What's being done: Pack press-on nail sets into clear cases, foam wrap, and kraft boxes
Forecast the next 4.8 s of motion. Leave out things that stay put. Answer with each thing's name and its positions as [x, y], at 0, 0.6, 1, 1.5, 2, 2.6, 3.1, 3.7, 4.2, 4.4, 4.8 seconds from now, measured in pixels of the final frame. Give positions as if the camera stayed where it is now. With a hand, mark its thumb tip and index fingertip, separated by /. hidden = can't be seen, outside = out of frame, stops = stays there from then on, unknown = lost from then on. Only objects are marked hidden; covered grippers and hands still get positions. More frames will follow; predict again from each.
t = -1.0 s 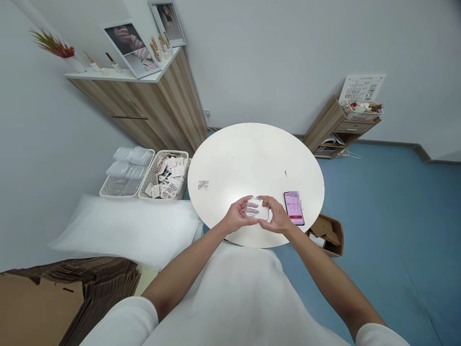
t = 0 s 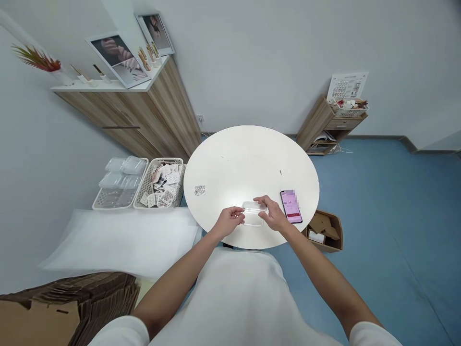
clear plastic hinged case: [252, 214] [252, 212] [248, 210] [250, 211] [249, 211] [250, 204] stops
card of press-on nails: [200, 190] [200, 190] [200, 190] [200, 190] [200, 190] [200, 190] [200, 191] [200, 191] [213, 194] [227, 200] [251, 212]
left hand: [246, 216]/[246, 213] [246, 216]/[245, 213] [244, 214]/[242, 210] [244, 214]/[240, 209] [244, 220]/[240, 212] [218, 214]/[218, 209] [196, 196]/[193, 184] [196, 195]/[196, 185] [207, 202]/[209, 187] [222, 208]/[224, 192] [245, 219]/[247, 205]
right hand: [258, 211]/[258, 205] [268, 200]/[261, 204] [259, 213]/[258, 209] [258, 213]/[258, 211] [261, 219]/[260, 212] [247, 211]/[247, 202] [206, 196]/[208, 185] [205, 196]/[205, 185] [217, 201]/[218, 186] [232, 208]/[233, 191] [255, 221]/[256, 206]

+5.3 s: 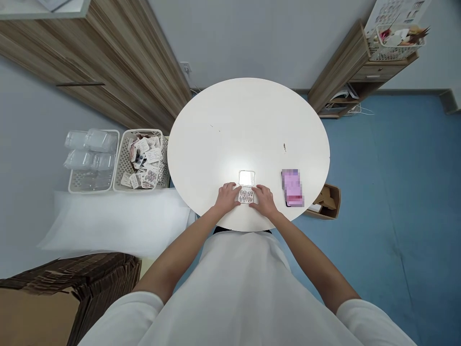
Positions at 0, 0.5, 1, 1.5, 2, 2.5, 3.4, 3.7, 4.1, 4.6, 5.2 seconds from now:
clear plastic hinged case: [246, 190] [246, 190] [245, 193] [246, 196] [246, 195] [253, 200] [262, 199] [258, 196] [232, 194] [195, 178] [189, 168]
card of press-on nails: [246, 195] [246, 195] [245, 196] [245, 200] [246, 199] [253, 201] [262, 200] [258, 197] [233, 195] [195, 181] [189, 170]
left hand: [239, 204]/[242, 189] [237, 204]/[237, 187] [240, 197]/[240, 195] [237, 198]/[237, 194] [236, 198]/[236, 193] [239, 197]/[243, 193] [255, 207]/[254, 211] [252, 204]/[252, 212] [227, 202]/[227, 211] [186, 187]/[186, 179] [186, 177]/[185, 168]
right hand: [250, 205]/[251, 189] [253, 206]/[254, 189] [255, 199]/[253, 191] [256, 203]/[255, 194] [257, 187]/[255, 180] [265, 194]/[262, 190] [270, 204]/[267, 200] [267, 202]/[267, 189] [241, 206]/[236, 193] [202, 189]/[200, 178] [194, 178]/[193, 166]

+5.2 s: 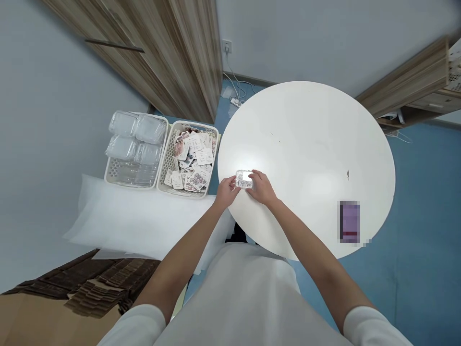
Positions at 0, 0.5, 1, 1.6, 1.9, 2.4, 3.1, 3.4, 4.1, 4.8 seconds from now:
white foam wrap sheet: hidden hidden hidden hidden hidden [200, 238] [173, 246] [192, 235] [269, 224] [303, 213]
left hand: [240, 188]/[237, 176] [242, 189]/[238, 175] [242, 195]/[233, 179] [237, 246]/[234, 235] [219, 260]/[213, 251] [198, 245]/[186, 232] [162, 261]/[161, 255] [188, 252]/[180, 238] [273, 240]/[272, 234] [286, 220]/[280, 203]
right hand: [248, 190]/[248, 177] [249, 190]/[249, 176] [257, 204]/[262, 187] [267, 232]/[262, 227] [238, 250]/[232, 244] [196, 232]/[192, 220] [164, 243]/[166, 231] [205, 252]/[207, 231] [316, 266]/[305, 221] [334, 225]/[331, 213]

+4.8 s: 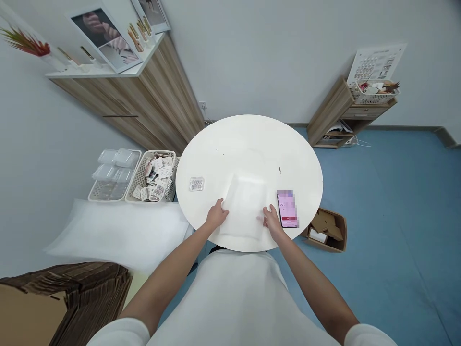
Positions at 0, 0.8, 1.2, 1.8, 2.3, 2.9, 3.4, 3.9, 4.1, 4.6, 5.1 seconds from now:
clear plastic hinged case: [197, 184] [197, 184] [197, 184] [197, 184] [203, 186] [237, 211] [238, 215] stops
card of press-on nails: [197, 184] [197, 184] [197, 184] [197, 184] [202, 186] [237, 211] [238, 216] stops
left hand: [227, 213]/[223, 200] [228, 224]/[230, 210] [226, 225]/[229, 209] [186, 190]/[187, 185] [193, 194]/[195, 187] [225, 216]/[228, 209] [228, 224]/[230, 216] [228, 234]/[229, 230] [227, 229]/[228, 231] [226, 226]/[227, 229] [229, 244]/[234, 245]
right hand: [266, 210]/[271, 204] [247, 229]/[247, 216] [245, 228]/[248, 216] [200, 195]/[205, 185] [200, 196]/[208, 186] [245, 223]/[244, 214] [247, 229]/[245, 218] [242, 233]/[241, 232] [242, 229]/[242, 232] [243, 231]/[242, 231] [243, 224]/[242, 225]

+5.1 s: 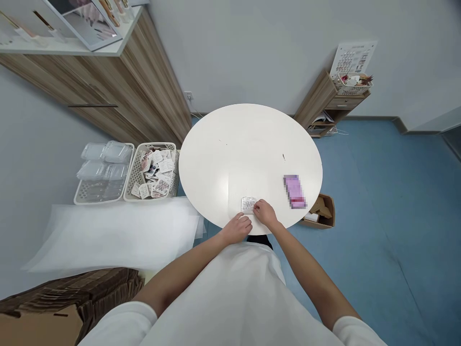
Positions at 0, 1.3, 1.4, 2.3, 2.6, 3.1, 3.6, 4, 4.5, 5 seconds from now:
clear plastic hinged case: [249, 205] [246, 219] [246, 214] [247, 204] [250, 204] [254, 204] [253, 203] [253, 203] [249, 201] [246, 202]
white foam wrap sheet: [249, 195] [247, 204] [247, 202] [248, 198] [249, 199] [251, 199] [249, 198] [249, 199] [244, 196] [243, 197]
left hand: [247, 228]/[251, 229] [243, 225]/[245, 221] [244, 221]/[245, 217] [242, 209]/[246, 200] [245, 212]/[251, 204] [248, 211]/[252, 201] [248, 211]/[252, 201] [248, 212]/[252, 201] [253, 220]/[255, 203] [246, 223]/[246, 209]
right hand: [255, 209]/[254, 210] [250, 226]/[248, 221] [250, 221]/[249, 217] [252, 202]/[252, 200] [257, 206]/[260, 197] [264, 202]/[279, 201] [263, 199]/[265, 199] [262, 198]/[263, 197] [254, 201]/[250, 198] [253, 211]/[249, 199]

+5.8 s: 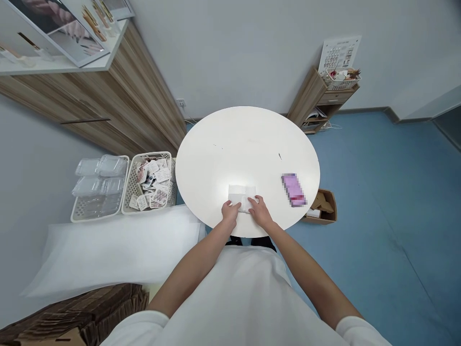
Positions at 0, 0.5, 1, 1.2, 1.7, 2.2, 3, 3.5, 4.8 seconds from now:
clear plastic hinged case: [243, 203] [248, 200] [247, 202] [247, 201] [249, 202] [248, 202] [248, 196] [247, 196] [223, 193]
white foam wrap sheet: [242, 198] [249, 196] [248, 197] [247, 196] [248, 196] [248, 197] [248, 196] [247, 196] [223, 193]
left hand: [239, 203]/[232, 200] [247, 208]/[249, 207] [254, 229]/[256, 213] [249, 222]/[248, 207] [247, 215]/[250, 201] [247, 212]/[248, 199] [247, 200]/[244, 196] [243, 196]/[233, 193] [219, 200]/[215, 194]
right hand: [252, 210]/[249, 199] [251, 209]/[249, 199] [251, 200]/[252, 201] [252, 200]/[253, 202] [254, 203]/[252, 199] [253, 212]/[247, 204] [253, 198]/[250, 200] [253, 197]/[259, 191] [233, 199]/[230, 191]

